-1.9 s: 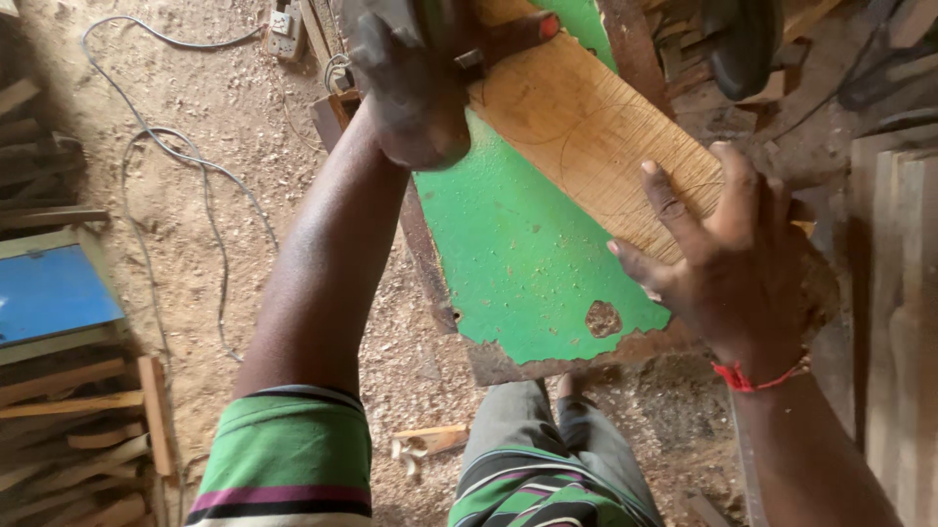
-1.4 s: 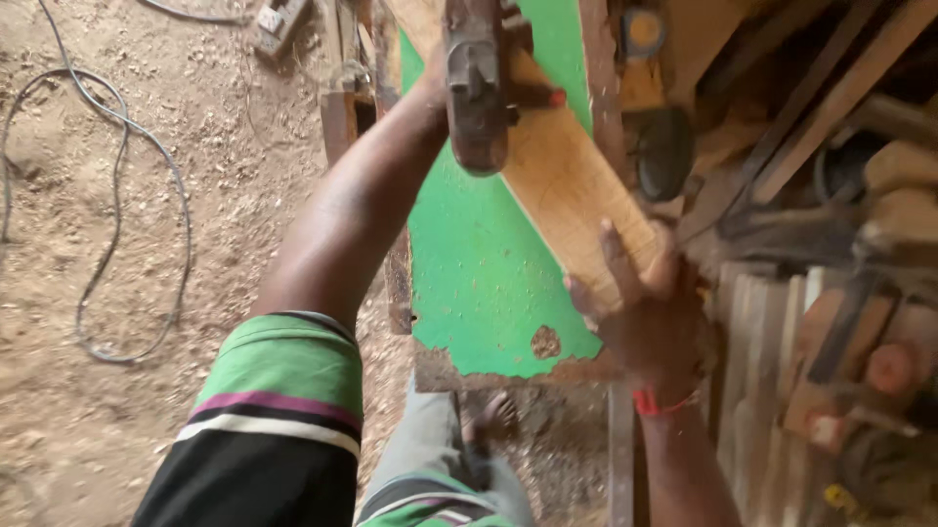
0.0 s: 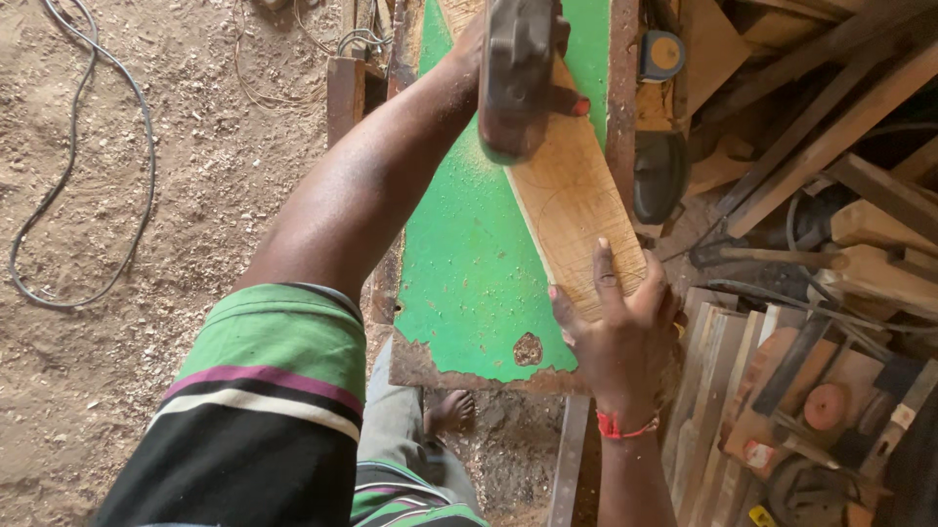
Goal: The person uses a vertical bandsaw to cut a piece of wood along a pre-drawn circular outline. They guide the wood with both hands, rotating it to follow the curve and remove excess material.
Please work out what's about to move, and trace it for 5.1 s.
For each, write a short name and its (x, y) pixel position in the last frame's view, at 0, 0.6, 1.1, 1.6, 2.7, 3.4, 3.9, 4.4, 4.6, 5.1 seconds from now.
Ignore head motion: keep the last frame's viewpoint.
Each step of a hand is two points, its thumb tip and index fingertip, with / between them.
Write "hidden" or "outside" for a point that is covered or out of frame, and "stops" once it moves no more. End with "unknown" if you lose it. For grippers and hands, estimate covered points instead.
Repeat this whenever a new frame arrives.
left hand: (587, 145)/(559, 86) (581, 114)/(554, 52) (579, 113)/(554, 54) (579, 113)/(553, 56) (573, 123)/(546, 62) stops
right hand: (554, 296)/(599, 246) (553, 294)/(600, 244) (551, 293)/(599, 246) (545, 295)/(594, 247) (538, 295)/(588, 247) (533, 295)/(583, 249) stops

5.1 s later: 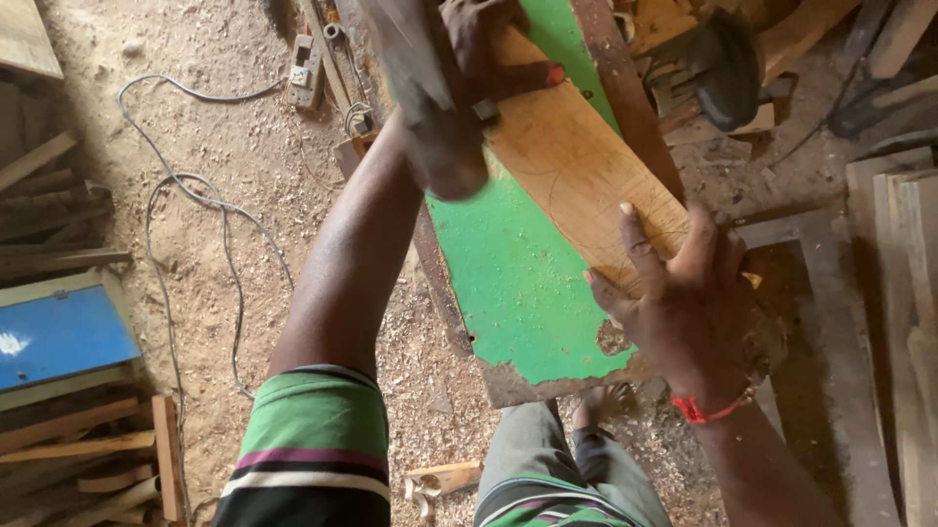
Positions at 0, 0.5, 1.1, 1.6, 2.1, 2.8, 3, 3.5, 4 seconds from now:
right hand: (595, 281)/(625, 208) (593, 280)/(624, 205) (556, 251)/(586, 166) (553, 222)/(574, 148) (555, 219)/(572, 143) (551, 220)/(572, 147) stops

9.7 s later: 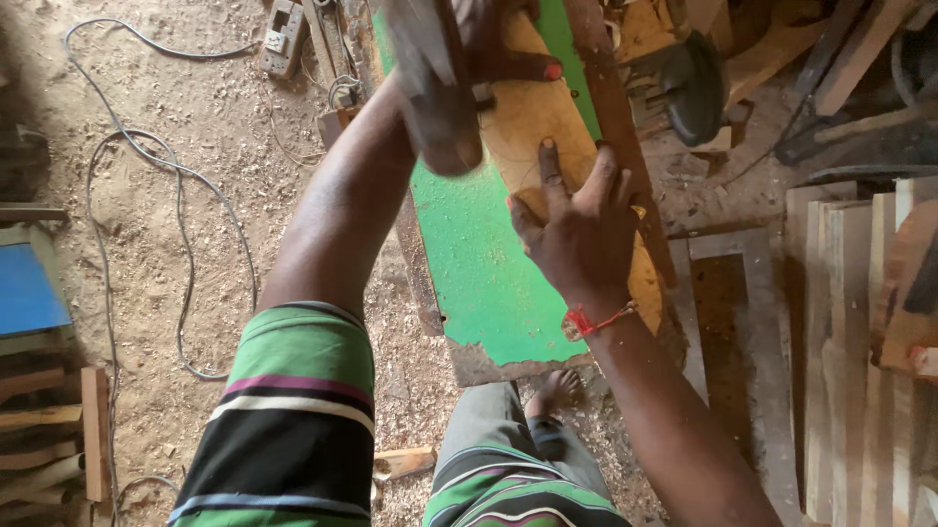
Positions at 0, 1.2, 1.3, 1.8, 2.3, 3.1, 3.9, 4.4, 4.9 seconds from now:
left hand: (558, 124)/(529, 74) (562, 142)/(540, 93) (561, 142)/(538, 92) (561, 141)/(538, 91) (554, 124)/(531, 72) (555, 68)/(533, 15) outside outside (409, 33)/(365, 7)
right hand: (513, 202)/(548, 142) (511, 200)/(546, 142) (510, 202)/(545, 143) (510, 202)/(546, 142) (508, 199)/(544, 140) (551, 183)/(585, 137) (572, 193)/(574, 158) outside (454, 18)/outside

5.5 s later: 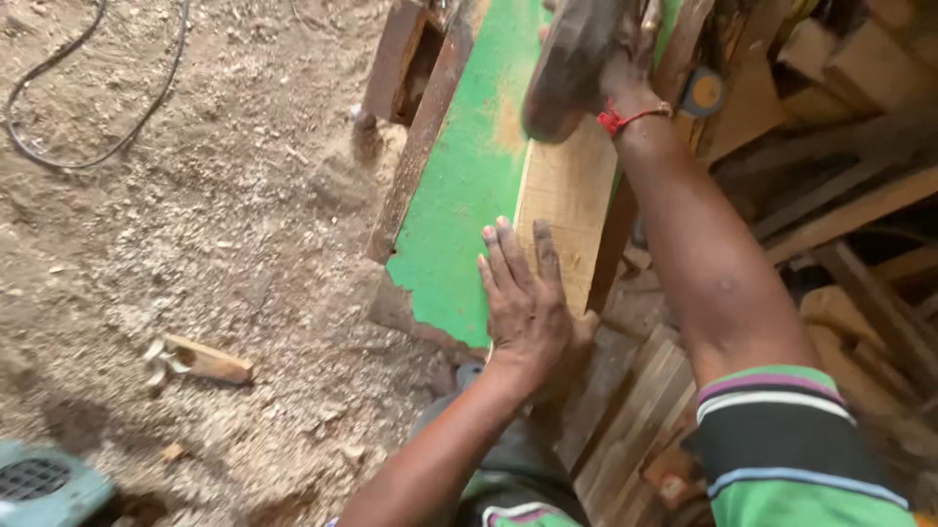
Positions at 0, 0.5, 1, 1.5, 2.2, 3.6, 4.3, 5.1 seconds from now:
left hand: (593, 314)/(532, 218) (595, 314)/(531, 219) (612, 290)/(511, 212) (598, 259)/(512, 177) (604, 258)/(516, 173) stops
right hand: (546, 52)/(558, 3) (545, 54)/(566, 4) (553, 42)/outside (564, 20)/outside (571, 34)/outside (576, 62)/outside (570, 65)/outside (585, 28)/outside

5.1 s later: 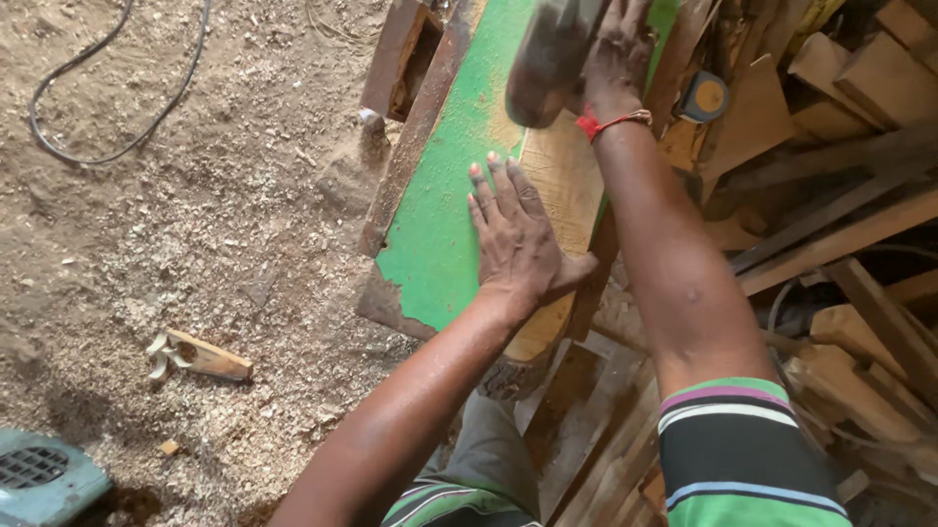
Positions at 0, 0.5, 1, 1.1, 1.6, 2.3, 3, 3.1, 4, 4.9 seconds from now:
left hand: (594, 256)/(504, 160) (570, 220)/(479, 155) (552, 208)/(489, 161) (572, 220)/(501, 161) (590, 271)/(512, 163) (595, 238)/(500, 150) (589, 247)/(504, 149) (590, 249)/(505, 149) (585, 247)/(503, 147) (581, 248)/(502, 145)
right hand: (582, 28)/outside (556, 68)/outside (554, 47)/outside (557, 34)/outside (541, 45)/outside (549, 28)/outside (569, 49)/outside (566, 64)/outside (556, 41)/(587, 7) (574, 53)/(601, 29)

